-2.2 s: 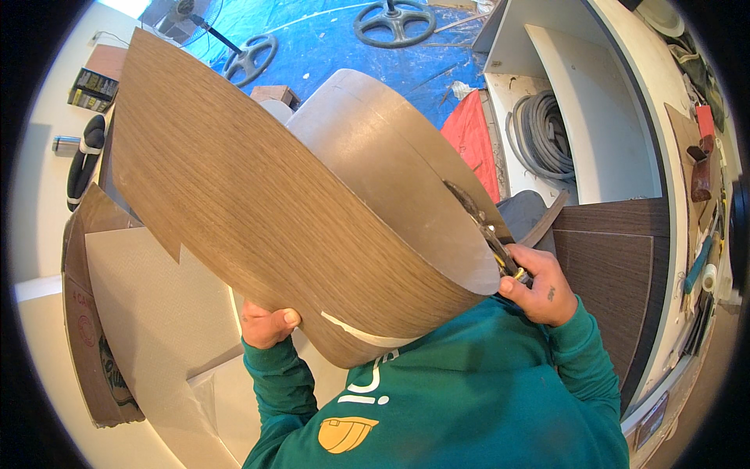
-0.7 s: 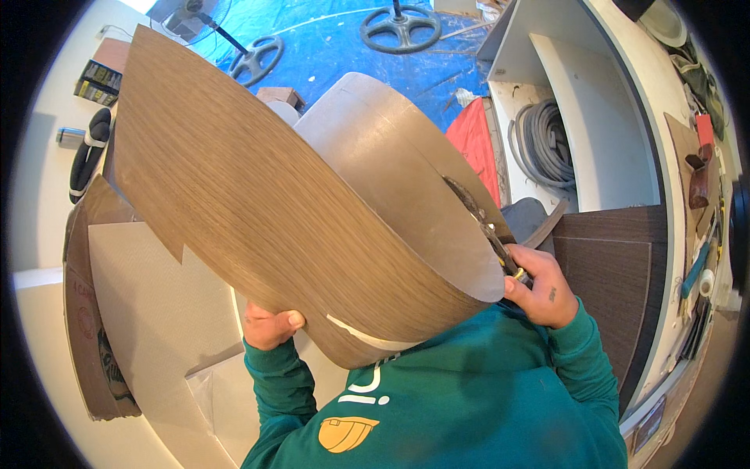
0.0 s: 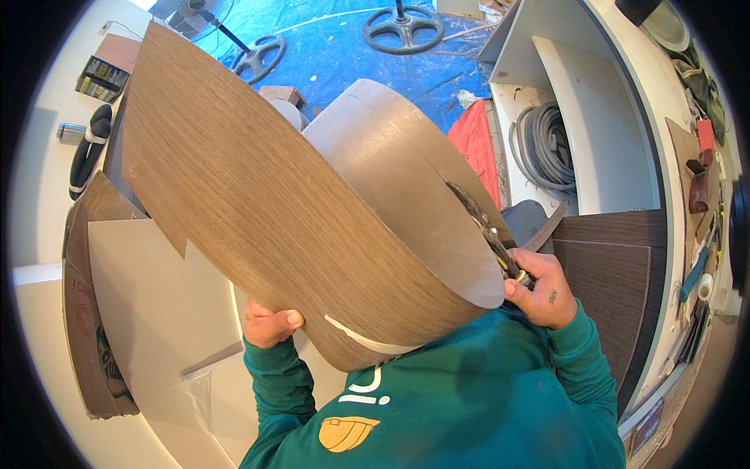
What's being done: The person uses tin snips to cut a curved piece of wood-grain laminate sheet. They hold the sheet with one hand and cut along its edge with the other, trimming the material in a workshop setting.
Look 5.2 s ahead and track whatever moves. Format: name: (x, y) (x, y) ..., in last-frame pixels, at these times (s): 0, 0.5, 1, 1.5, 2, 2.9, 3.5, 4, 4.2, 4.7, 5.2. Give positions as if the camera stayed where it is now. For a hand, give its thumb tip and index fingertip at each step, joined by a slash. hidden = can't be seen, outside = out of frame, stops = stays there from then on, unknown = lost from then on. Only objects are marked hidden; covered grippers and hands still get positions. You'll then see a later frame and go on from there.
wood-grain laminate sheet: (326, 218) (323, 217) (323, 219) (325, 218) (326, 218) (327, 220) (327, 220) (330, 220) (337, 227) (364, 241) (358, 242)
yellow and black tin snips: (491, 234) (489, 232) (488, 234) (488, 229) (489, 231) (487, 229) (486, 225) (484, 224) (474, 225) (460, 239) (462, 239)
left hand: (295, 317)/(287, 267) (295, 319)/(289, 274) (295, 321)/(288, 274) (296, 322)/(288, 275) (297, 323)/(289, 273) (298, 321)/(289, 271) (299, 320)/(284, 267) (302, 317)/(294, 267) (309, 309)/(310, 259) (325, 298)/(337, 267) (316, 275)/(321, 228)
right hand: (499, 288)/(498, 263) (496, 288)/(496, 258) (495, 289)/(494, 263) (495, 287)/(495, 256) (494, 287)/(494, 260) (492, 284)/(494, 259) (491, 279)/(491, 251) (488, 277)/(490, 255) (479, 270)/(482, 257) (465, 267)/(480, 272) (470, 267)/(485, 270)

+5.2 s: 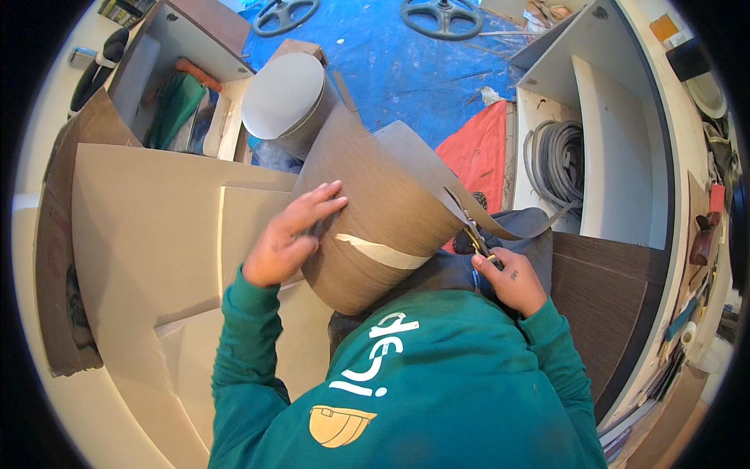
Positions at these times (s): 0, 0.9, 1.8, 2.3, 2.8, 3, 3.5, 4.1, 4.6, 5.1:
wood-grain laminate sheet: (373, 211) (408, 195) (401, 196) (398, 212) (385, 206) (388, 203) (408, 210) (417, 169) (397, 143) (394, 160)
yellow and black tin snips: (472, 231) (470, 237) (466, 237) (466, 236) (463, 231) (465, 229) (470, 219) (478, 191) (473, 181) (464, 178)
left hand: (320, 238)/(336, 188) (434, 206)/(418, 181) (404, 165)/(403, 160) (404, 151)/(406, 155) (397, 123)/(383, 138) (398, 131)/(392, 142) (424, 167)/(423, 163) (425, 154)/(412, 144) (448, 179)/(444, 173) (459, 186)/(474, 181)
right hand: (476, 260)/(488, 267) (476, 261)/(487, 266) (469, 258)/(481, 271) (469, 257)/(480, 270) (469, 253)/(478, 266) (471, 250)/(478, 264) (478, 245)/(480, 257) (487, 221)/(497, 237) (494, 202)/(495, 223) (492, 200)/(489, 219)

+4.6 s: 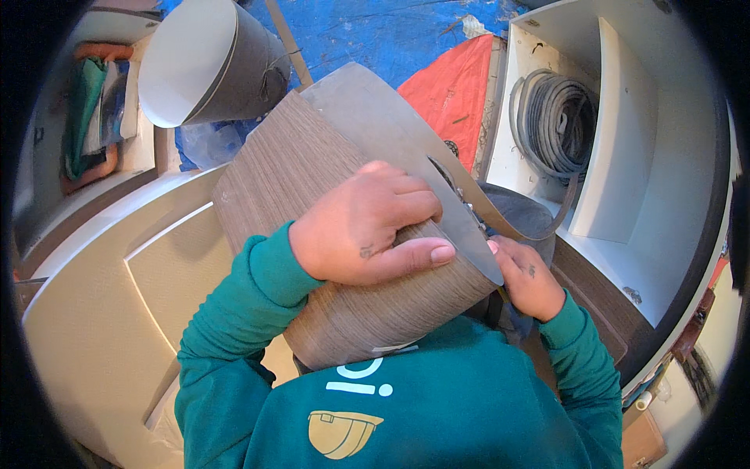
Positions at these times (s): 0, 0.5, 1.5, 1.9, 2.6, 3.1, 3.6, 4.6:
wood-grain laminate sheet: (346, 170) (342, 184) (348, 184) (344, 192) (330, 198) (327, 199) (325, 201) (327, 207)
yellow and black tin snips: (461, 197) (446, 183) (448, 199) (449, 198) (442, 186) (438, 180) (439, 182) (440, 190)
left hand: (434, 260)/(426, 223) (450, 257)/(470, 226) (461, 305)/(419, 267) (465, 296)/(469, 267) (468, 301)/(473, 267) (470, 301)/(463, 272) (471, 303)/(462, 274) (469, 308)/(461, 280)
right hand: (490, 245)/(484, 258) (487, 237)/(475, 244) (477, 226)/(458, 247) (479, 223)/(462, 252) (474, 220)/(468, 249) (466, 222)/(462, 245) (467, 220)/(464, 247) (468, 224)/(463, 251)

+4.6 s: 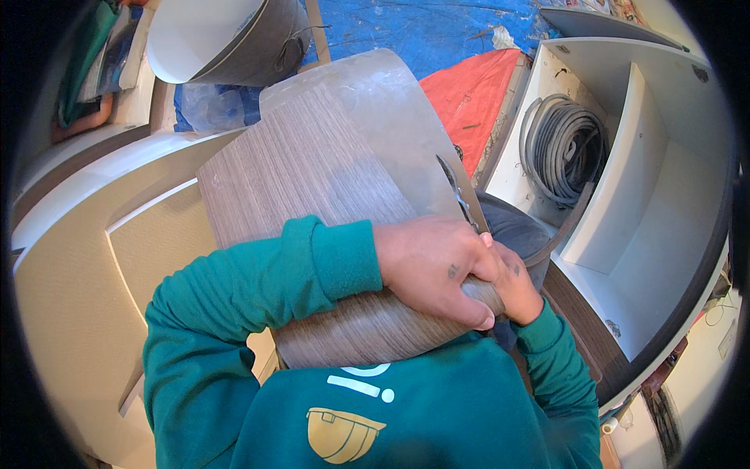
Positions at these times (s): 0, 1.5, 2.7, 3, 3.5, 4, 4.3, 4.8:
yellow and black tin snips: (459, 197) (455, 191) (449, 191) (446, 188) stops
left hand: (485, 324)/(475, 294) (481, 328)/(451, 290) (470, 333)/(446, 303) (467, 341)/(444, 310) (464, 341)/(443, 314) (462, 341)/(448, 320) (461, 341)/(446, 320) (459, 345)/(442, 323)
right hand: (484, 237)/(469, 260) (480, 219)/(459, 246) (471, 221)/(451, 244) (470, 216)/(443, 238) (467, 218)/(442, 244) (465, 214)/(441, 236) stops

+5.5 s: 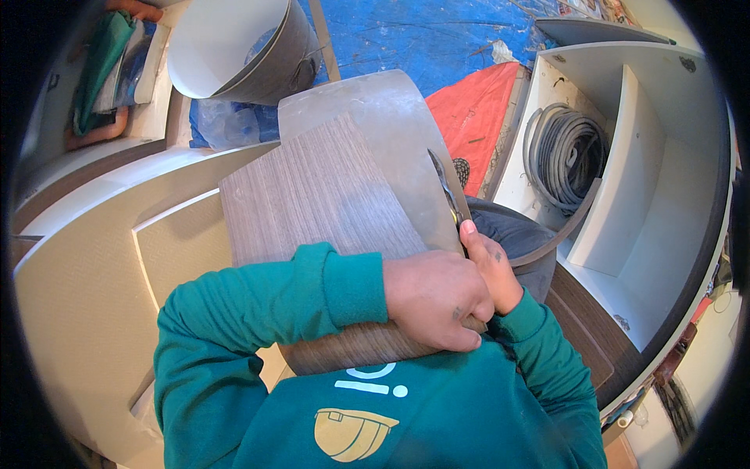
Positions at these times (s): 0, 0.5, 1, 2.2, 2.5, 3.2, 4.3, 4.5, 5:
wood-grain laminate sheet: (356, 215) (355, 215) (354, 216) (351, 219) (351, 218) (349, 218) (348, 219) (347, 218) (350, 257)
yellow and black tin snips: (450, 197) (448, 194) (447, 191) (446, 189) (444, 186) (443, 183) (442, 180) stops
left hand: (471, 340)/(452, 322) (470, 343)/(451, 325) (468, 345)/(451, 325) (465, 348)/(448, 328) (465, 347)/(448, 327) (462, 347)/(446, 328) (460, 350)/(447, 331) (460, 349)/(447, 330) (445, 187)/(434, 179)
right hand: (469, 220)/(451, 245) (468, 220)/(447, 243) (466, 216)/(450, 243) (465, 211)/(445, 236) (463, 208)/(444, 232) (461, 205)/(445, 230) (460, 198)/(440, 224) (460, 200)/(438, 225) (452, 205)/(432, 224)

